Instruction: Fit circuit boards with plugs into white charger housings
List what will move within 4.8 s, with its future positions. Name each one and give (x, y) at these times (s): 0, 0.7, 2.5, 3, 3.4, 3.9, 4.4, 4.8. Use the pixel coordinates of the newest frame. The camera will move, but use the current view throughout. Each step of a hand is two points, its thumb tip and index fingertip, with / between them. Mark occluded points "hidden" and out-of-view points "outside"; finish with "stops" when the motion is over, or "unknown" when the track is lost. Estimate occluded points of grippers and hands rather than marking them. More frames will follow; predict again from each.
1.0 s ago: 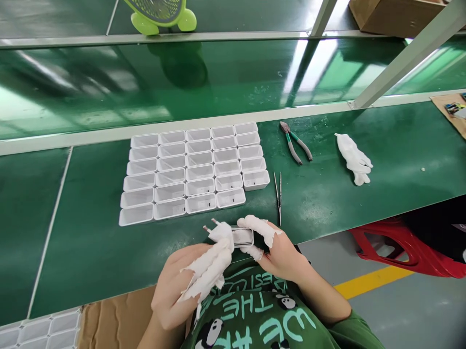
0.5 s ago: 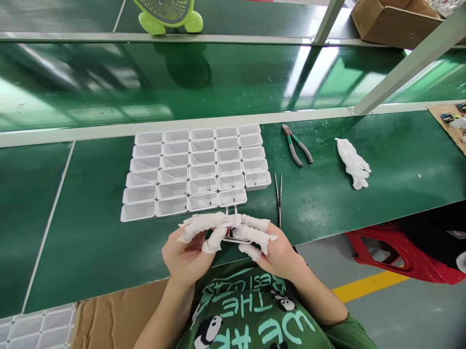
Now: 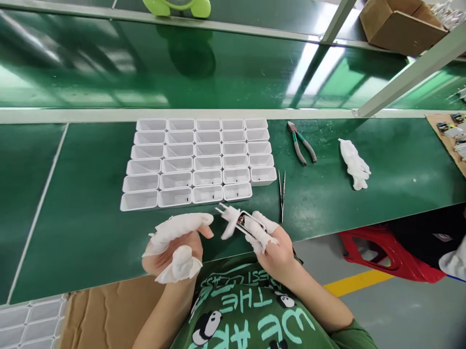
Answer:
white charger housing with circuit board and plug: (245, 224) (250, 224) (262, 225) (262, 224) (262, 225) (261, 225) (256, 226) (255, 226)
metal tweezers: (282, 196) (282, 196) (305, 246) (307, 249) (303, 244) (301, 195) (301, 190) (301, 190)
left hand: (182, 240)/(194, 222) (231, 238)/(234, 234) (253, 231)/(256, 229) (253, 230)/(256, 220) (257, 230)/(256, 222) (252, 236)/(249, 224) (244, 237)/(241, 228) (241, 237)/(239, 230)
right hand: (255, 239)/(244, 226) (264, 234)/(261, 210) (297, 244)/(291, 235) (295, 242)/(285, 236) (295, 244)/(288, 230) (305, 215)/(290, 196) (275, 230)/(267, 208) (265, 237)/(261, 217)

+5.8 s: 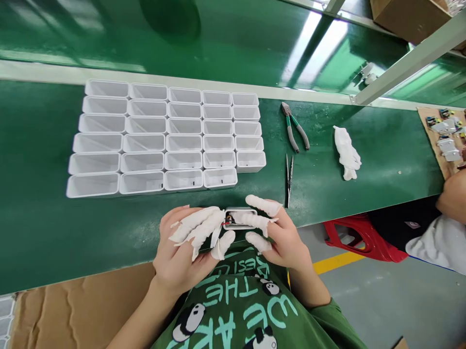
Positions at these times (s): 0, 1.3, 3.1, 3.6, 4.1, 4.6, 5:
white charger housing with circuit board and plug: (238, 218) (287, 183) hidden hidden hidden hidden hidden
empty white charger housing: (220, 177) (220, 177) hidden (233, 198) (235, 186) (236, 176) (231, 180)
green-handled cutting pliers: (293, 125) (293, 125) (293, 125) (297, 126) (298, 125) (317, 93) (269, 153)
left hand: (227, 230)/(223, 220) (207, 245)/(186, 227) unknown
right hand: (252, 233)/(242, 217) (290, 188)/(272, 180) (311, 101)/(316, 77) (294, 137)/(299, 133) (297, 137)/(297, 135) (315, 110)/(306, 124) (279, 155)/(269, 170)

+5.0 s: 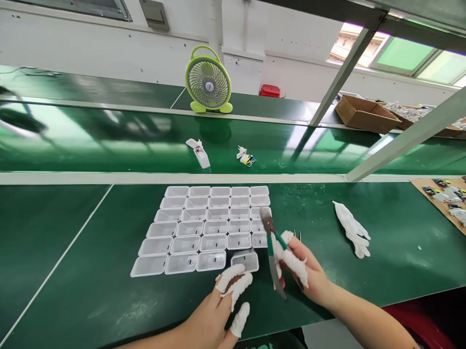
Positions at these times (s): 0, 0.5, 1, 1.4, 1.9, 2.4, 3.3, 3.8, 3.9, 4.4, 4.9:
green-handled cutting pliers: (275, 244) (262, 265) (245, 275) (240, 279) (242, 282) (242, 278) (248, 283) (251, 278) (250, 281) (238, 284) (255, 297)
left hand: (236, 303)/(248, 277) (238, 323)/(249, 292) (240, 298)/(255, 284) (238, 296)/(258, 319) (243, 283)/(258, 324) (238, 278)/(252, 320) (240, 301)/(258, 303) outside/(260, 288) outside/(260, 290) (246, 348)/(248, 294) (251, 347)/(251, 274)
right hand: (281, 251)/(276, 256) (265, 285)/(266, 278) (250, 325)/(248, 291) (254, 306)/(249, 303) (252, 290)/(248, 303) (254, 288)/(251, 304) (261, 297)/(254, 304) (249, 324)/(257, 301) (247, 329)/(255, 304) (247, 346)/(249, 270) (241, 338)/(239, 284)

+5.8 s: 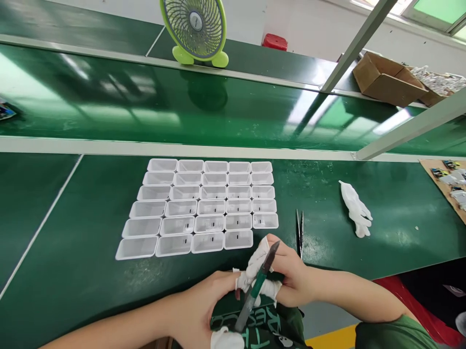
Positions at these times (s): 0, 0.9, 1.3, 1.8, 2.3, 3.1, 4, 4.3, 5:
green-handled cutting pliers: (261, 277) (245, 256) (247, 252) (241, 258) (244, 253) (257, 285) (256, 278) (251, 274) (243, 257)
right hand: (257, 285)/(256, 286) (259, 286)/(259, 287) (257, 283)/(255, 288) (256, 276)/(267, 280) (267, 281)/(264, 286) (257, 329)/(255, 308) (243, 317)/(247, 278) (249, 305)/(253, 284) (253, 295)/(261, 275)

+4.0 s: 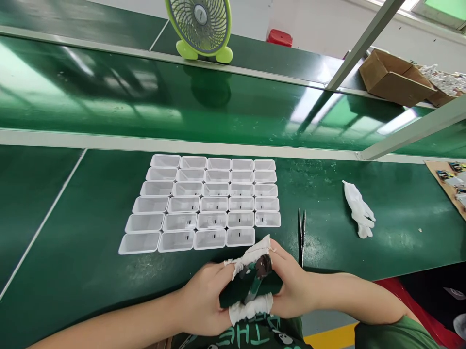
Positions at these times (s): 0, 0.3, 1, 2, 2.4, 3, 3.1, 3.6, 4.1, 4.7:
green-handled cutting pliers: (257, 276) (252, 272) (245, 255) (251, 259) (249, 260) (253, 262) (257, 262) (253, 259) (250, 261) (261, 285)
left hand: (250, 302)/(237, 292) (249, 345)/(241, 307) (245, 280)/(238, 286) (243, 277)/(254, 288) (247, 281)/(257, 291) (239, 275)/(250, 279) (243, 278)/(253, 271) (257, 335)/(256, 273) (252, 321)/(247, 275) (242, 331)/(238, 305)
right hand: (245, 314)/(249, 276) (251, 303)/(255, 282) (255, 293)/(263, 273) (254, 300)/(249, 303) (256, 299)/(258, 299) (268, 306)/(262, 306) (270, 312)/(266, 305) (250, 324)/(260, 291) (248, 316)/(255, 268) (259, 284)/(261, 282)

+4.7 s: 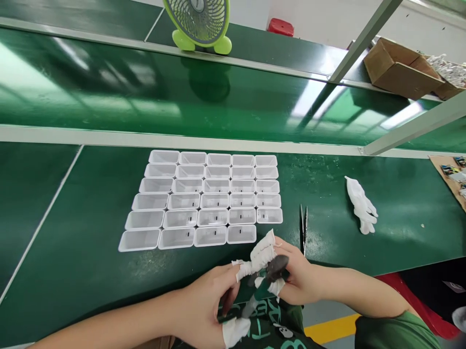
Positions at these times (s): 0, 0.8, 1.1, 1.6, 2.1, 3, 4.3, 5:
green-handled cutting pliers: (263, 281) (251, 247) (245, 240) (247, 259) (252, 263) (260, 274) (256, 276) (258, 249)
left hand: (244, 326)/(240, 300) (253, 281)/(257, 281) (246, 269)/(254, 275) (246, 277)/(247, 295) (246, 284)/(245, 303) (256, 336)/(260, 272) (253, 343)/(243, 305) (252, 279)/(252, 281)
right hand: (261, 281)/(263, 279) (258, 272)/(258, 264) (264, 278)/(257, 282) (267, 306)/(271, 291) (269, 287)/(262, 285) (259, 311)/(268, 287) (267, 289)/(267, 284) (256, 277)/(263, 262)

